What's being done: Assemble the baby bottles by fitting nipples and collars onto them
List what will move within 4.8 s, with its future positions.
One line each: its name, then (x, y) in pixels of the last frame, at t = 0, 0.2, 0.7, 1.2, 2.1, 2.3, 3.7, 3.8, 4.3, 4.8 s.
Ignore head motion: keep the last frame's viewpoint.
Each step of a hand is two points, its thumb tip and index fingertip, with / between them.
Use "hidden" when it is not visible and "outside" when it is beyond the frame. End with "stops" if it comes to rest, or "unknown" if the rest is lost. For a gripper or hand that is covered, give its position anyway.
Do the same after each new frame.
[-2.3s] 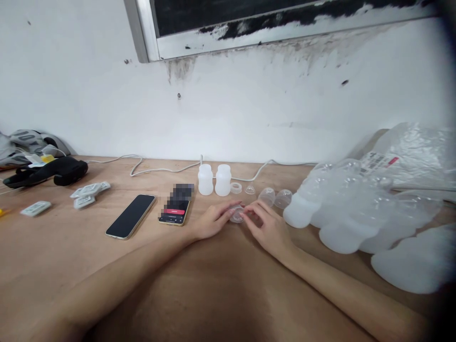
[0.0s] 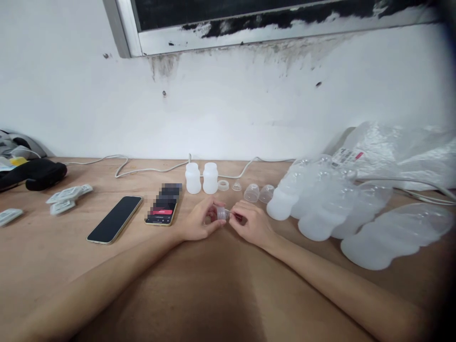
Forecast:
translucent screw collar: (222, 214) (221, 214) (218, 212) (221, 214) (221, 216) (221, 217) (222, 213) (223, 213) (226, 207) (230, 205)
clear silicone nipple: (227, 215) (228, 216) (225, 213) (228, 215) (227, 216) (227, 218) (229, 212) (229, 213) (235, 209) (238, 206)
frosted baby bottle body: (210, 179) (210, 179) (210, 179) (210, 179) (210, 179) (210, 179) (210, 179) (210, 179) (210, 179) (216, 186)
left hand: (225, 222)/(224, 207) (225, 223)/(225, 209) (224, 220)/(224, 208) (226, 225)/(226, 210) (224, 226)/(225, 209) (224, 226)/(225, 210) (226, 224)/(225, 207) (227, 226)/(226, 208) (219, 179)/(205, 155) (223, 190)/(217, 170)
right hand: (233, 215)/(237, 224) (233, 217)/(238, 226) (230, 216)/(233, 221) (226, 219)/(229, 220) (230, 217)/(240, 229) (230, 216)/(240, 228) (223, 221)/(222, 204) (223, 221)/(222, 205) (226, 216)/(227, 203) (228, 213)/(230, 198)

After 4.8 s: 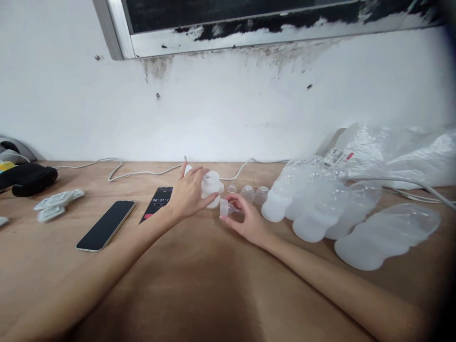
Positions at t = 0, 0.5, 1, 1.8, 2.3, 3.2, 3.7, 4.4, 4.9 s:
translucent screw collar: (224, 208) (223, 208) (225, 210) (221, 218) stops
clear silicone nipple: (232, 209) (232, 209) (234, 209) (229, 217) (229, 221) stops
frosted baby bottle body: (210, 189) (205, 207) (211, 212) (209, 220) (211, 224) stops
left hand: (217, 193)/(210, 172) (212, 217)/(212, 196) (218, 225)/(216, 206) (208, 229)/(210, 211) (208, 232)/(207, 217) (209, 232)/(211, 213) (221, 235)/(218, 214) stops
right hand: (222, 216)/(224, 201) (223, 217)/(228, 201) (224, 219)/(228, 201) (221, 228)/(217, 209) (217, 223)/(219, 219) (216, 224)/(228, 233) (218, 214)/(234, 237) (232, 227)/(239, 234) (222, 231)/(218, 216)

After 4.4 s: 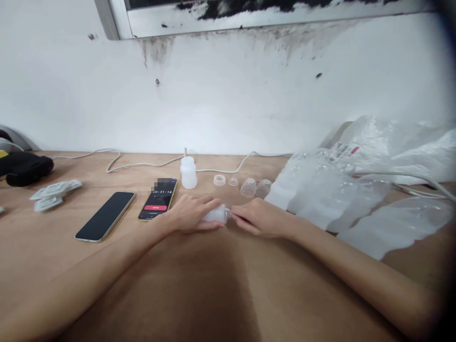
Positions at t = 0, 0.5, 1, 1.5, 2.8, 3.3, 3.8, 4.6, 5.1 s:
translucent screw collar: (223, 214) (223, 213) (224, 219) (224, 213) (217, 188) (217, 188) (219, 189) (226, 200) (226, 202)
clear silicone nipple: (229, 213) (230, 214) (231, 213) (232, 213) (223, 183) (222, 183) (225, 183) (235, 198) (234, 199)
frosted baby bottle body: (212, 216) (212, 215) (214, 219) (214, 215) (206, 197) (206, 196) (207, 198) (211, 206) (211, 206)
clear dome cap: (248, 187) (248, 187) (248, 187) (248, 187) (245, 188) (237, 199) (245, 191) (239, 197) (237, 199)
left hand: (221, 225)/(219, 205) (221, 224)/(219, 204) (224, 232)/(218, 208) (227, 232)/(217, 203) (214, 208)/(207, 189) (213, 207)/(207, 188) (214, 208)/(210, 192) (217, 218)/(213, 197) (217, 219)/(214, 197)
right hand: (234, 219)/(241, 227) (224, 223)/(220, 208) (221, 208)/(226, 230) (219, 220)/(229, 216) (233, 198)/(240, 176) (237, 203)/(230, 193) (245, 195)/(248, 182) (238, 206)/(236, 186) (234, 206)/(236, 190)

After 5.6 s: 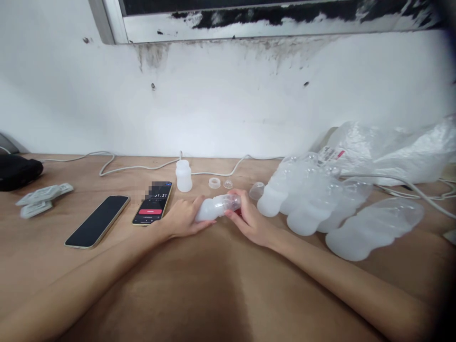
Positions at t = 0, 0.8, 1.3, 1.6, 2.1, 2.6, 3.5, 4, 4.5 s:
translucent screw collar: (219, 205) (223, 202) (286, 210) hidden hidden hidden hidden hidden hidden
frosted baby bottle body: (206, 210) (212, 209) (274, 226) (279, 222) (281, 217) stops
clear dome cap: (229, 202) (226, 199) (297, 198) hidden hidden hidden hidden hidden hidden
left hand: (214, 222)/(209, 201) (219, 223)/(216, 200) (245, 254)/(243, 222) (245, 255)/(243, 222) (245, 254)/(243, 223) (206, 263)/(218, 224) unknown
right hand: (226, 210)/(227, 195) (215, 216)/(221, 188) (274, 206)/(296, 192) (278, 201)/(303, 189) (279, 198)/(305, 180) (228, 259)/(216, 227) (228, 256)/(217, 230) (223, 225)/(218, 210) (226, 188)/(228, 178)

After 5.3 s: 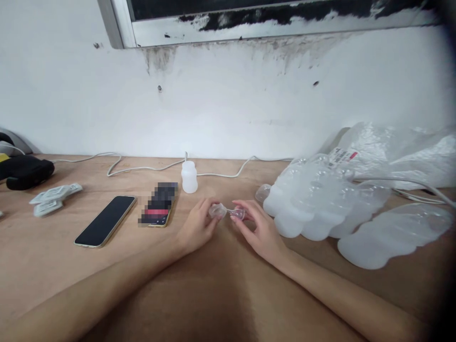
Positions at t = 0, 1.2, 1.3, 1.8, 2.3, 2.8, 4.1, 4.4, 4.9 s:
translucent screw collar: (217, 211) (227, 214) (228, 214) (228, 216) (228, 219) (225, 222) (226, 217) stops
clear silicone nipple: (237, 214) (231, 220) (231, 219) (228, 218) (225, 218) (229, 222) (232, 220) stops
left hand: (220, 217)/(221, 207) (228, 213)/(229, 207) (234, 224)/(231, 208) (232, 221)/(230, 206) (228, 217)/(221, 211) (228, 220)/(226, 214) stops
right hand: (236, 219)/(232, 206) (237, 217)/(233, 216) (239, 217)/(235, 217) (235, 218)/(231, 211) (238, 218)/(229, 211) (234, 224)/(229, 226) (239, 225)/(243, 235) stops

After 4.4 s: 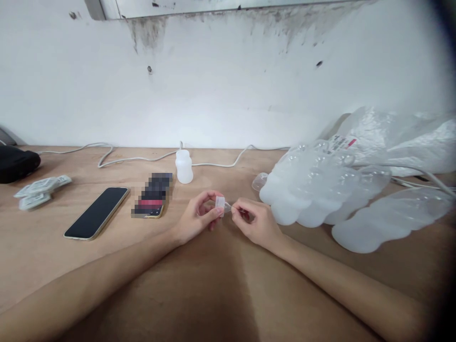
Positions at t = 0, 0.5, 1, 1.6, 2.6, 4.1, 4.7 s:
left hand: (226, 208)/(223, 200) (225, 208)/(222, 200) (224, 207)/(221, 200) (224, 208)/(222, 200) (221, 206)/(217, 209) (220, 208)/(215, 205) (218, 206)/(212, 207)
right hand: (235, 211)/(239, 220) (236, 213)/(240, 223) (235, 208)/(240, 217) (229, 207)/(225, 197) (224, 208)/(223, 208) (224, 208)/(229, 204) (223, 210)/(228, 207)

